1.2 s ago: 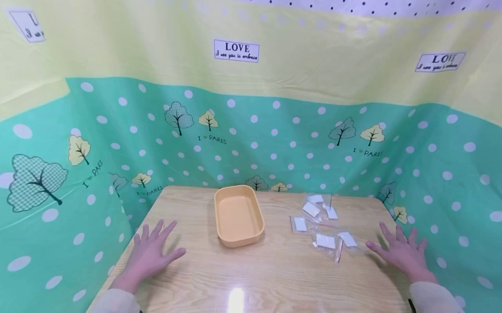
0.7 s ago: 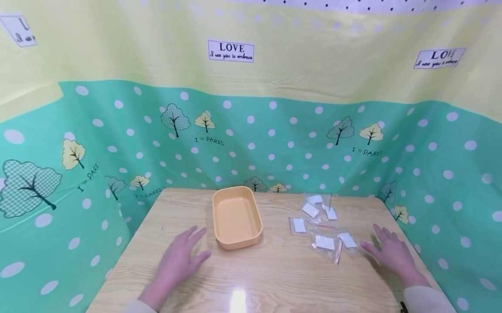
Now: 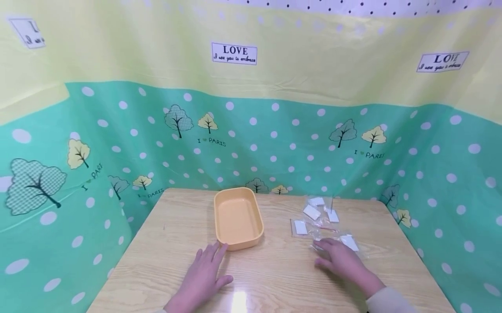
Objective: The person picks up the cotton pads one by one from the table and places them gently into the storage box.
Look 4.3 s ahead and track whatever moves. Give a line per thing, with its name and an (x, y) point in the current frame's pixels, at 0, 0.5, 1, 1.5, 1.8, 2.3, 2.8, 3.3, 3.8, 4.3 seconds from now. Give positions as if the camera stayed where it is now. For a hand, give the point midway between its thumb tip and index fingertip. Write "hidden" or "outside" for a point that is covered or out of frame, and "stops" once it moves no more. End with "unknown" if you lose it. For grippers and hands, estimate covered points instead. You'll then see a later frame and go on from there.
orange plastic storage box: (238, 218) (238, 218) (239, 217) (252, 222) stops
white cotton pad in clear bag: (319, 244) (320, 246) (321, 247) (321, 246) (320, 246) (317, 235) (298, 213) (274, 201) (259, 208) (257, 211)
left hand: (225, 263) (231, 260) (233, 258) (241, 263) stops
right hand: (313, 254) (315, 257) (316, 259) (315, 258) (314, 255) (314, 241) (297, 216) (272, 205) (258, 212) (255, 216)

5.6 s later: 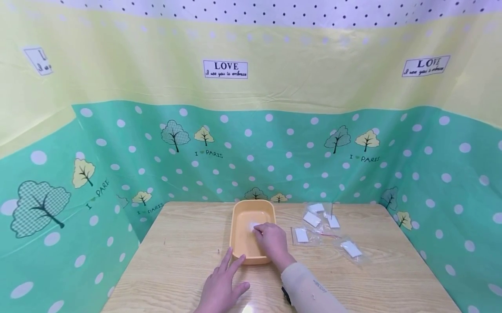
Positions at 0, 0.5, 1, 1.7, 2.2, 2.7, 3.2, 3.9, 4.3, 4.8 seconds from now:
white cotton pad in clear bag: (351, 249) (351, 249) (351, 249) (351, 249) (351, 249) (351, 249) (339, 246) stops
right hand: (251, 232) (250, 232) (252, 231) (263, 226) (329, 230) (339, 245) (339, 248) stops

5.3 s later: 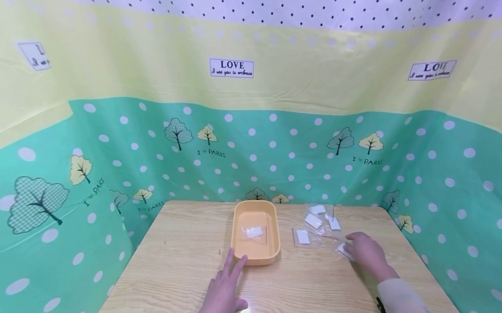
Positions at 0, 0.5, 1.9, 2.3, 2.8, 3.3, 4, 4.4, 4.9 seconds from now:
white cotton pad in clear bag: (345, 250) (349, 252) (307, 226) (297, 228) (289, 239) (290, 247) (290, 250) (290, 253) (292, 255)
right hand: (346, 246) (352, 249) (309, 229) (300, 231) (291, 238) (291, 243) (289, 246) (290, 245) (290, 237)

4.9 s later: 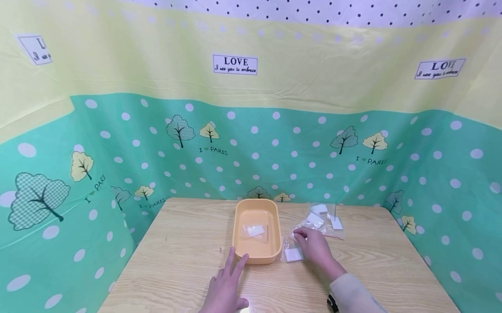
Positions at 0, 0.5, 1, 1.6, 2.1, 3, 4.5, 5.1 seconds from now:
right hand: (292, 237) (294, 237) (302, 236) (310, 234) (316, 237) (367, 244) (388, 250) (360, 239)

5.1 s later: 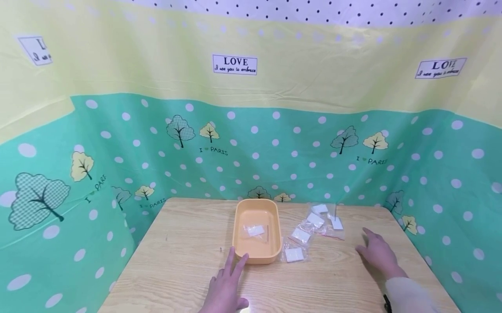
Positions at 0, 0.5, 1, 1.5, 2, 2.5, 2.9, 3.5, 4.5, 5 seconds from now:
white cotton pad in clear bag: (337, 223) (343, 228) (348, 234) (346, 227) (314, 215) (273, 211) (262, 218) (257, 226) stops
right hand: (360, 240) (338, 245) (346, 249) (350, 230) (314, 219) (275, 217) (263, 225) (259, 232) (263, 233) (307, 231)

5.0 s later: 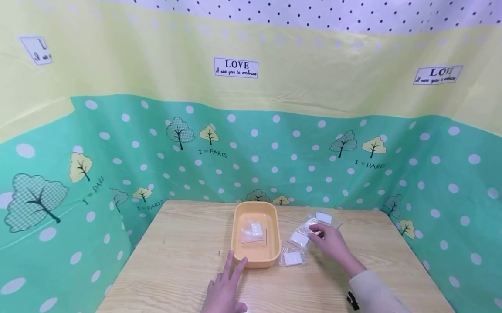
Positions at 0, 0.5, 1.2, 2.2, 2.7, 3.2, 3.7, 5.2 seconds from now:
white cotton pad in clear bag: (293, 258) (293, 258) (291, 257) (289, 258) (295, 237) (275, 214) (263, 217) (262, 231)
right hand: (306, 234) (298, 251) (293, 263) (293, 262) (297, 236) (276, 215) (269, 210) (303, 237)

